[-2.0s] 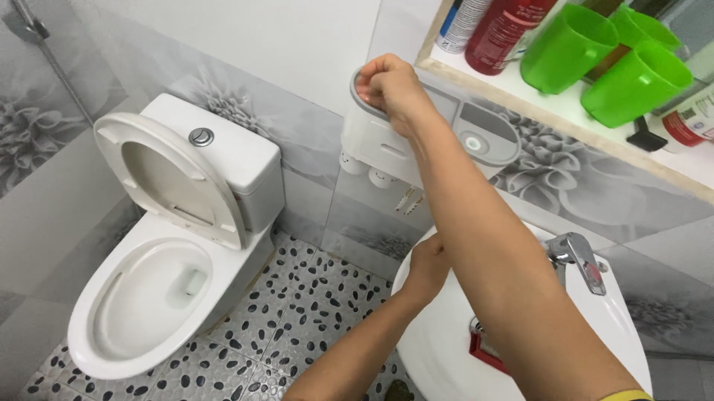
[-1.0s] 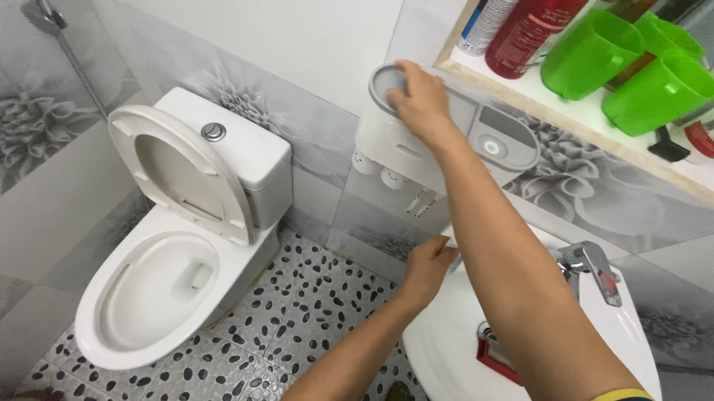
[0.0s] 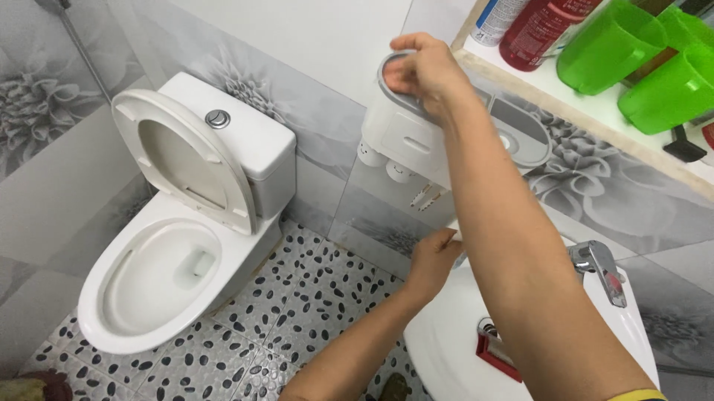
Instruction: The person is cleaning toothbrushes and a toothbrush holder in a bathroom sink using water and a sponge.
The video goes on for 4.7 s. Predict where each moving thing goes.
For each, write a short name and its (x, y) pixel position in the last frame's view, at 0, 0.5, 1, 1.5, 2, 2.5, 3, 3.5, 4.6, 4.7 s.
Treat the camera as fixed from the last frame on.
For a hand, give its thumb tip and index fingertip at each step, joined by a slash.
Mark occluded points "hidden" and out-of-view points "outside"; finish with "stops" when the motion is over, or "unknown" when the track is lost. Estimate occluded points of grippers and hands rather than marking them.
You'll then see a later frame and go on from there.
white toothpaste tube: (459, 251) (462, 247) (461, 247) (459, 248) (471, 252) (454, 254) (441, 249) (447, 244) (461, 94) (457, 68)
left hand: (463, 243)/(465, 246) (464, 241)/(466, 242) (469, 241)/(472, 245) (463, 239)/(465, 244) (472, 239)/(475, 244) (449, 240)/(456, 239) (438, 237)/(445, 238) (443, 232)/(451, 233) (429, 186)/(421, 163) (431, 198)/(426, 178)
right hand: (408, 62)/(400, 42) (419, 71)/(407, 59) (414, 75)/(404, 51) (409, 68)/(403, 50) (400, 146)/(388, 121) (438, 152)/(450, 106) (394, 128)/(397, 66) (402, 84)/(393, 59) (450, 137)/(475, 75) (448, 116)/(470, 56)

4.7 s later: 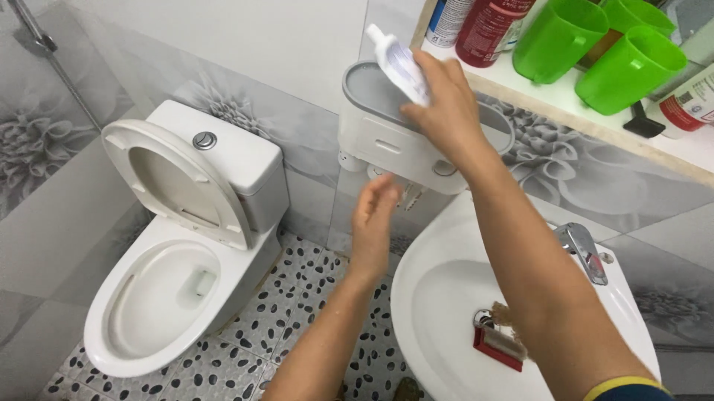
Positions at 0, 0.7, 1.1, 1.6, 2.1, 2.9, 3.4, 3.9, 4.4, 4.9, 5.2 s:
white toothpaste tube: (403, 69) (412, 108) stops
red scrub brush: (499, 346) (499, 346) (499, 346) (502, 370) (505, 355) (505, 355) (505, 355) (505, 355) (505, 355) (505, 355) (502, 361)
small pale thin-handled brush: hidden hidden (489, 315) (490, 330) (472, 326) (608, 285) (567, 274) (601, 231) hidden hidden hidden
left hand: (393, 194)/(391, 176) (461, 264)/(462, 265) (494, 320)/(490, 311) (480, 323)/(476, 312) (474, 345)/(470, 338) (489, 323)/(483, 308) (488, 316)/(481, 304) (504, 313)/(498, 301) (489, 320)/(484, 310) (483, 343)/(482, 323) (467, 358)/(470, 341)
right hand: (404, 115)/(416, 57) (491, 298)/(490, 301) (501, 356)/(498, 331) (498, 384)/(501, 362) (492, 331)/(489, 320) (612, 302)/(599, 295) (591, 290)/(582, 284) (607, 244)/(605, 238) (565, 226)/(554, 226) (544, 331)/(532, 312) (516, 350)/(512, 331)

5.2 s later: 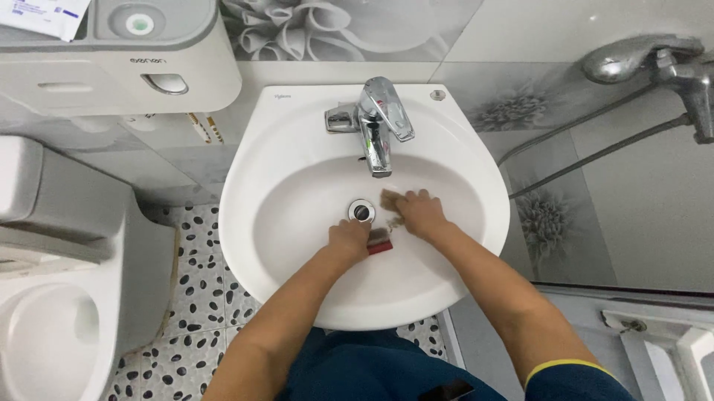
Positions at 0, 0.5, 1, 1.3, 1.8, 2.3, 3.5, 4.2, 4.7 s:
red scrub brush: (377, 241) (336, 222) (316, 216) (310, 214) (307, 208) (308, 207) (364, 211) (396, 189) (389, 188)
brown scouring pad: (393, 204) (399, 211) (345, 206) (361, 211) (371, 186) (354, 205) (379, 226) (386, 113) (386, 116)
left hand: (362, 250)/(362, 233) (324, 240)/(320, 225) (315, 241)/(302, 221) (311, 239)/(297, 217) (311, 233)/(296, 214) (313, 232)/(299, 212) (342, 228)/(336, 214) (380, 214)/(359, 200) (375, 215)/(353, 199)
right hand: (403, 219)/(396, 204) (418, 213)/(412, 209) (351, 232)/(347, 216) (367, 230)/(368, 223) (375, 210)/(368, 186) (370, 226)/(364, 215) (381, 230)/(371, 217) (384, 128)/(381, 108) (383, 125)/(382, 117)

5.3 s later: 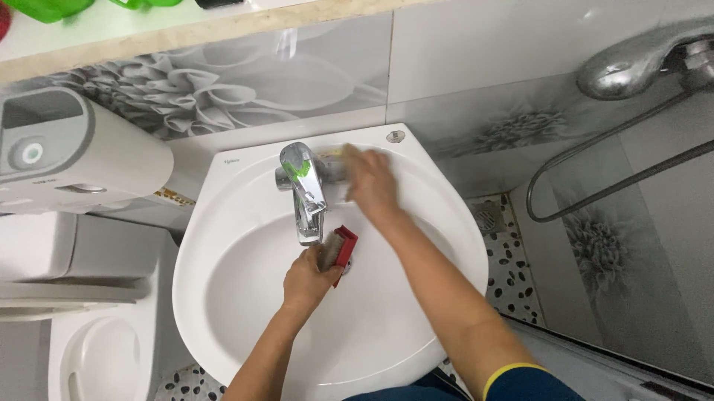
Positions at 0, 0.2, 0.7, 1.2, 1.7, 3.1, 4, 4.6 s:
red scrub brush: (337, 251) (338, 251) (340, 254) (340, 256) (341, 272) (334, 282) stops
brown scouring pad: (350, 162) (354, 174) (343, 180) (368, 166) (328, 192) (362, 272) stops
chrome faucet lever: (302, 175) (302, 175) (302, 175) (302, 175) (302, 175) (301, 170) (295, 161) (295, 161)
left hand: (340, 271)/(321, 251) (340, 270)/(322, 251) (343, 270)/(327, 253) (345, 274)/(329, 256) (348, 278)/(334, 261) (333, 289)/(320, 269) (310, 233)/(325, 224) (324, 230)/(337, 222)
right hand: (354, 180)/(348, 155) (351, 194)/(350, 174) (346, 190)/(342, 166) (365, 195)/(361, 173) (316, 214)/(312, 199) (323, 211)/(305, 178) (343, 204)/(344, 211) (361, 206)/(355, 206)

